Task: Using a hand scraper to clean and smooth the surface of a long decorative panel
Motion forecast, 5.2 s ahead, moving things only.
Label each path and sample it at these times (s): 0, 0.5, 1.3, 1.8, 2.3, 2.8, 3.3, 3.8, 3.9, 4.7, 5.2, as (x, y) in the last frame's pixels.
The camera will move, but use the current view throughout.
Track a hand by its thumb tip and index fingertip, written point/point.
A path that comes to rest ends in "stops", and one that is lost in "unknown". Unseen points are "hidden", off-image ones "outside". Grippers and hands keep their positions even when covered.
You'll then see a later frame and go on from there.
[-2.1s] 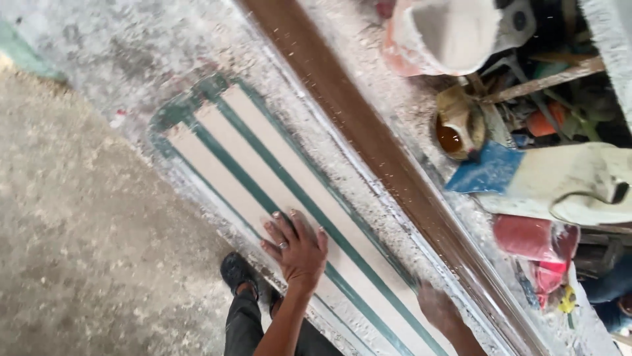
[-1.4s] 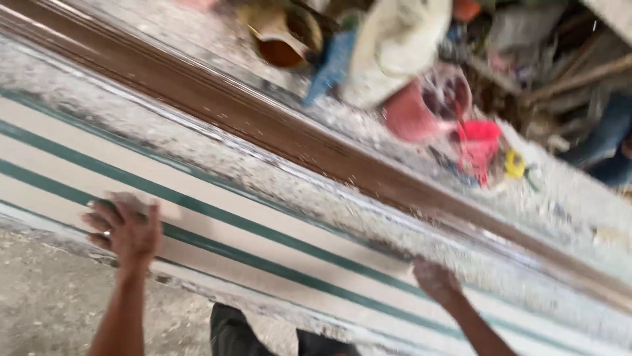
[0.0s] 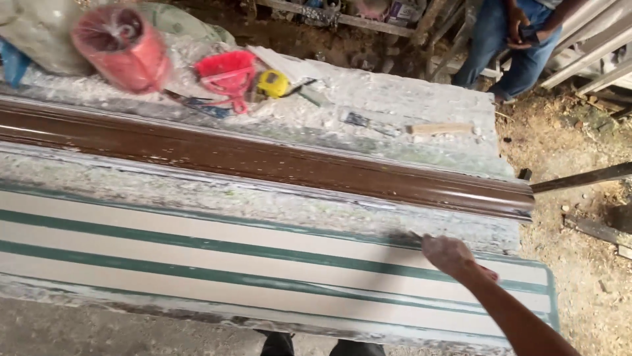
hand scraper with red handle: (423, 240) (455, 244) (573, 274) (557, 280) (555, 268) (499, 258) (499, 258) (481, 259) (436, 250) (417, 248) (546, 339)
right hand: (433, 250)/(434, 243) (469, 253)/(455, 245) (572, 277)/(563, 269) (555, 283)/(547, 268) (548, 276)/(538, 263) (506, 267)/(497, 255) (498, 264)/(483, 249) (476, 268)/(467, 253) (439, 263)/(430, 248) (421, 262)/(413, 247) (555, 355)/(543, 328)

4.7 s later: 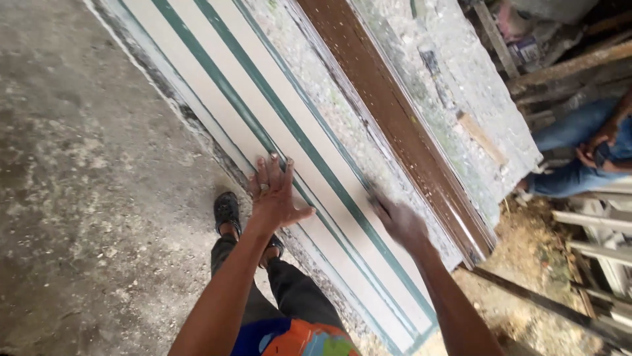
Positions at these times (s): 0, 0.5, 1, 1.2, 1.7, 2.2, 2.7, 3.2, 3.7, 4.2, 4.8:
hand scraper with red handle: (377, 200) (396, 351) outside (361, 306) (364, 314) (364, 313) (350, 293) (300, 247) (272, 201) (232, 147) (176, 94)
left hand: (314, 210)/(291, 161) (318, 216)/(289, 157) (319, 215)/(290, 158) (314, 216)/(291, 162) (301, 218)/(290, 175) (287, 213)/(284, 184) (280, 208)/(286, 190) (242, 187)/(255, 172) (215, 168)/(222, 155) (197, 164)/(201, 154) (128, 209)/(141, 207)
right hand: (371, 210)/(373, 199) outside/(401, 342) outside/(391, 343) (365, 331)/(363, 305) (366, 333)/(367, 309) (356, 322)/(358, 296) (341, 300)/(342, 279) (291, 259)/(298, 241) (267, 209)/(274, 187) (231, 162)/(236, 142) (170, 116)/(186, 106)

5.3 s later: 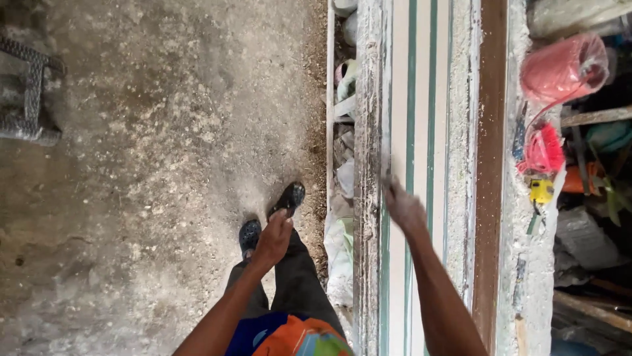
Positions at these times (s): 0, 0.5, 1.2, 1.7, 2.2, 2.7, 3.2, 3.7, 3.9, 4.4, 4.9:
hand scraper with red handle: (390, 184) (387, 131) (388, 169) (387, 136) (389, 95) (390, 45) (379, 84) (388, 26) outside outside outside
left hand: (290, 218)/(284, 209) (339, 157)/(335, 165) (361, 89)/(353, 91) (347, 59)/(344, 61) (353, 27)/(347, 41) outside outside outside outside outside outside
right hand: (383, 202)/(388, 195) (379, 141)/(380, 141) (383, 161)/(387, 150) (382, 132)/(389, 126) (380, 89)/(386, 94) (383, 39)/(387, 47) (380, 91)/(376, 78) (383, 29)/(386, 17) outside outside outside

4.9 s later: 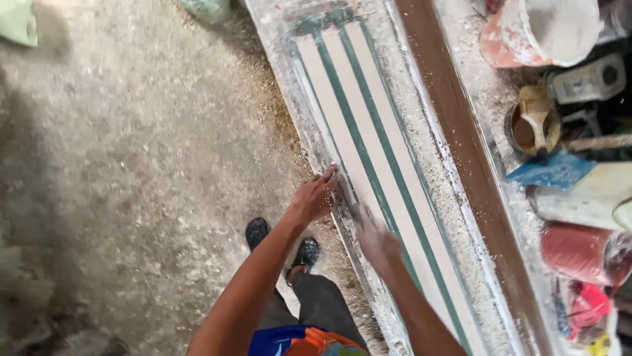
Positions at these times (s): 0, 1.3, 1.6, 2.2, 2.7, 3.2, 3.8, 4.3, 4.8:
hand scraper with red handle: (361, 217) (349, 203) (323, 135) (340, 164) (325, 125) (311, 110) (295, 56) (284, 63) (288, 62)
left hand: (329, 200)/(337, 177) (308, 125)/(318, 101) (299, 107)/(309, 88) (290, 64)/(300, 48) (285, 54)/(295, 44) (282, 48)/(293, 38) (306, 50)/(309, 52) (312, 56)/(316, 60) (311, 49)/(319, 55)
right hand: (356, 226)/(359, 207) (348, 221)/(348, 190) (323, 169)/(330, 136) (328, 172)/(335, 155) (311, 124)/(318, 114) (301, 117)/(307, 105) (285, 64)/(291, 62) (276, 65)/(283, 68) (277, 63)/(287, 67)

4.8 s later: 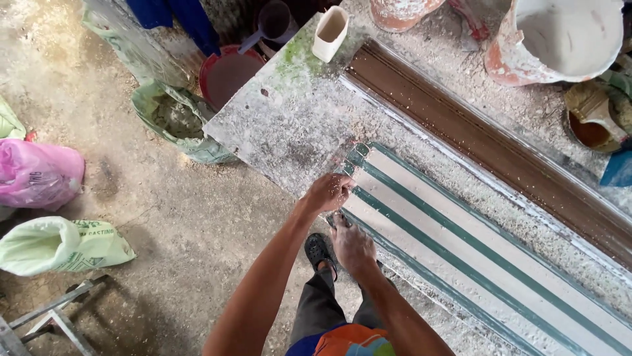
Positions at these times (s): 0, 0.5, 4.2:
hand scraper with red handle: (337, 220) (418, 282) outside
left hand: (346, 191)/(354, 188) (333, 189)/(341, 185) outside
right hand: (331, 230)/(337, 221) (406, 283)/(408, 264) outside

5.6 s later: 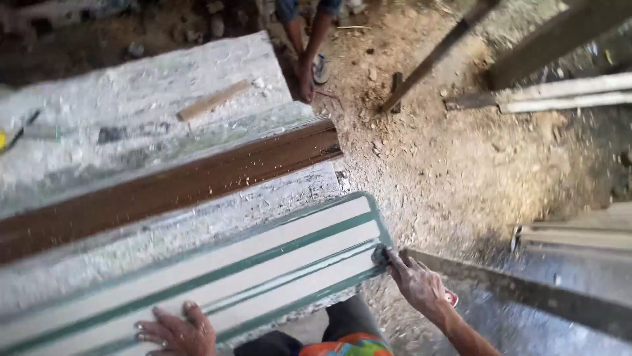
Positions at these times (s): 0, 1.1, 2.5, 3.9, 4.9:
hand scraper with red handle: (389, 259) (383, 242) (230, 297) outside (75, 327)
left hand: (188, 303)/(156, 310) (216, 300)/(171, 314) (199, 303)/(173, 300) outside outside
right hand: (389, 270)/(388, 250) (394, 250)/(371, 234) (245, 302)/(230, 286) outside (64, 346)/(87, 309)

